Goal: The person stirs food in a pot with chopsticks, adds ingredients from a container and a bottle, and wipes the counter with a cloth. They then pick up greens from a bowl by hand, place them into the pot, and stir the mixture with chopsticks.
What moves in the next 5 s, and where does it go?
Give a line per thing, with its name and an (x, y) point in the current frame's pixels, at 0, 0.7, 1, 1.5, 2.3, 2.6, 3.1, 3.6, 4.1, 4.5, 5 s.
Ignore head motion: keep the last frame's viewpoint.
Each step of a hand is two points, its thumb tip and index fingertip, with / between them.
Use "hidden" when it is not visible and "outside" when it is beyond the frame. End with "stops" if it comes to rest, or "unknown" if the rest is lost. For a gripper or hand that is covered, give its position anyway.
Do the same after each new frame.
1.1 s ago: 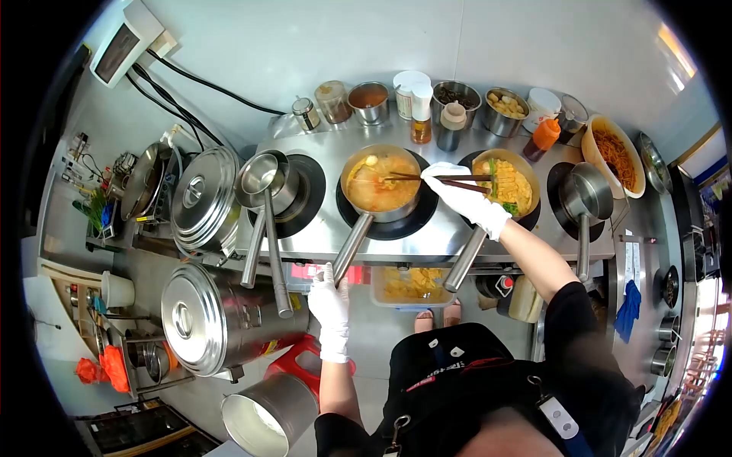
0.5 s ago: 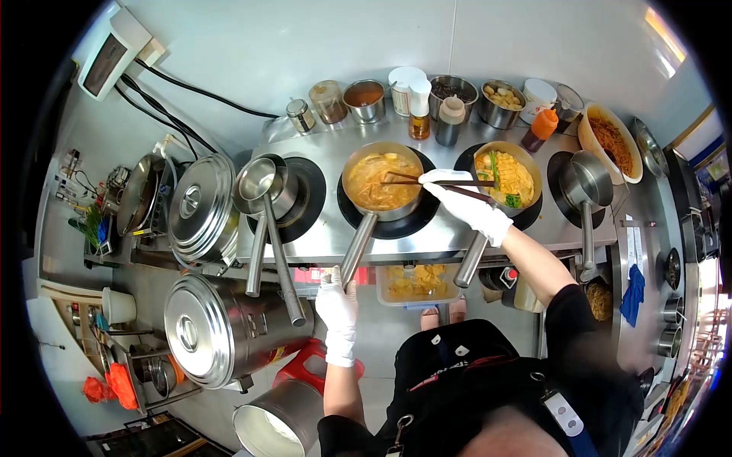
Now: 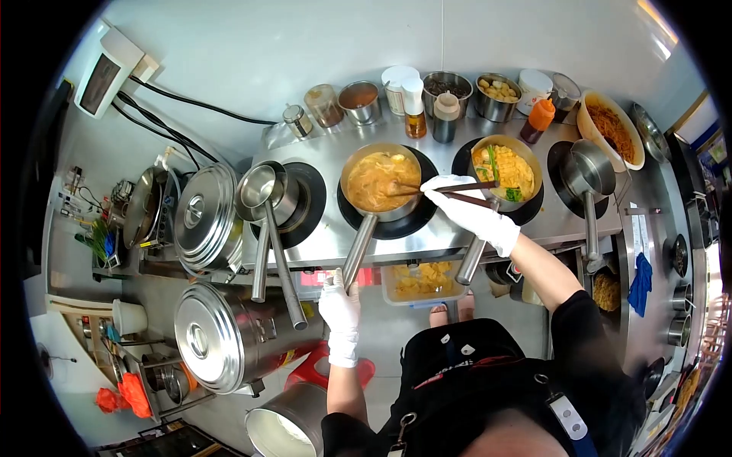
long dark wooden chopsticks: (446, 191) (570, 198) (559, 200) (572, 216) (660, 204) (693, 217) (699, 201) (696, 197) (680, 176) (689, 191) (687, 191)
long leafy green stalk: hidden hidden hidden hidden hidden hidden (651, 140) (645, 145) (679, 163) (688, 181) (684, 182)
left hand: (354, 284)/(338, 270) (356, 280)/(333, 267) (363, 271)/(346, 254) (398, 248)/(388, 230) (648, 141)/(648, 136) (656, 127)/(653, 126) (651, 131)/(648, 130) (657, 125)/(653, 123) (681, 138)/(680, 139) (665, 158)/(662, 152) (681, 149)/(681, 146)
right hand: (427, 198)/(422, 195) (562, 194)/(556, 187) (556, 198)/(553, 194) (565, 210)/(562, 204) (667, 216)/(664, 215) (709, 227)/(706, 227) (710, 194)/(708, 198) (701, 181)/(698, 185) (681, 158)/(680, 160) (689, 172)/(687, 173) (685, 174)/(683, 177)

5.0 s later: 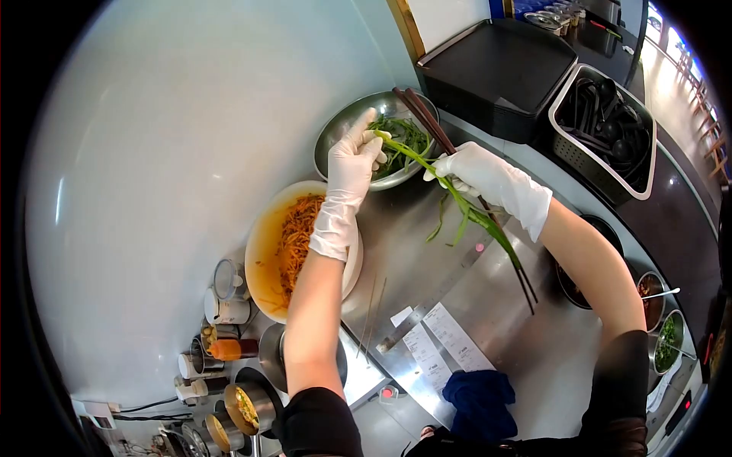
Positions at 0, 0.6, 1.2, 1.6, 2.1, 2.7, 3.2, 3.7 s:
long dark wooden chopsticks: (478, 197) (486, 213) (501, 190) (494, 190) (492, 183) (469, 167) (399, 110) (384, 111)
long leafy green stalk: (452, 190) (467, 203) (480, 182) (473, 188) (470, 183) (448, 166) (374, 100) (367, 106)
bunch of leafy greens: hidden hidden (373, 154) (375, 154) (361, 140) (324, 124) (331, 106) (354, 115)
left hand: (378, 137)/(379, 122) (400, 187)/(408, 178) (368, 143)/(358, 152) (380, 146)/(371, 148) (360, 136)/(347, 137) (326, 110)/(322, 116) (330, 90)/(328, 100) (358, 108)/(359, 111)
right hand: (437, 172)/(437, 183) (448, 193)/(455, 206) (466, 159)/(464, 170) (463, 172)/(462, 188) (459, 161)/(458, 174) (431, 142)/(433, 149) (358, 74)/(360, 83) (353, 63)/(361, 70)

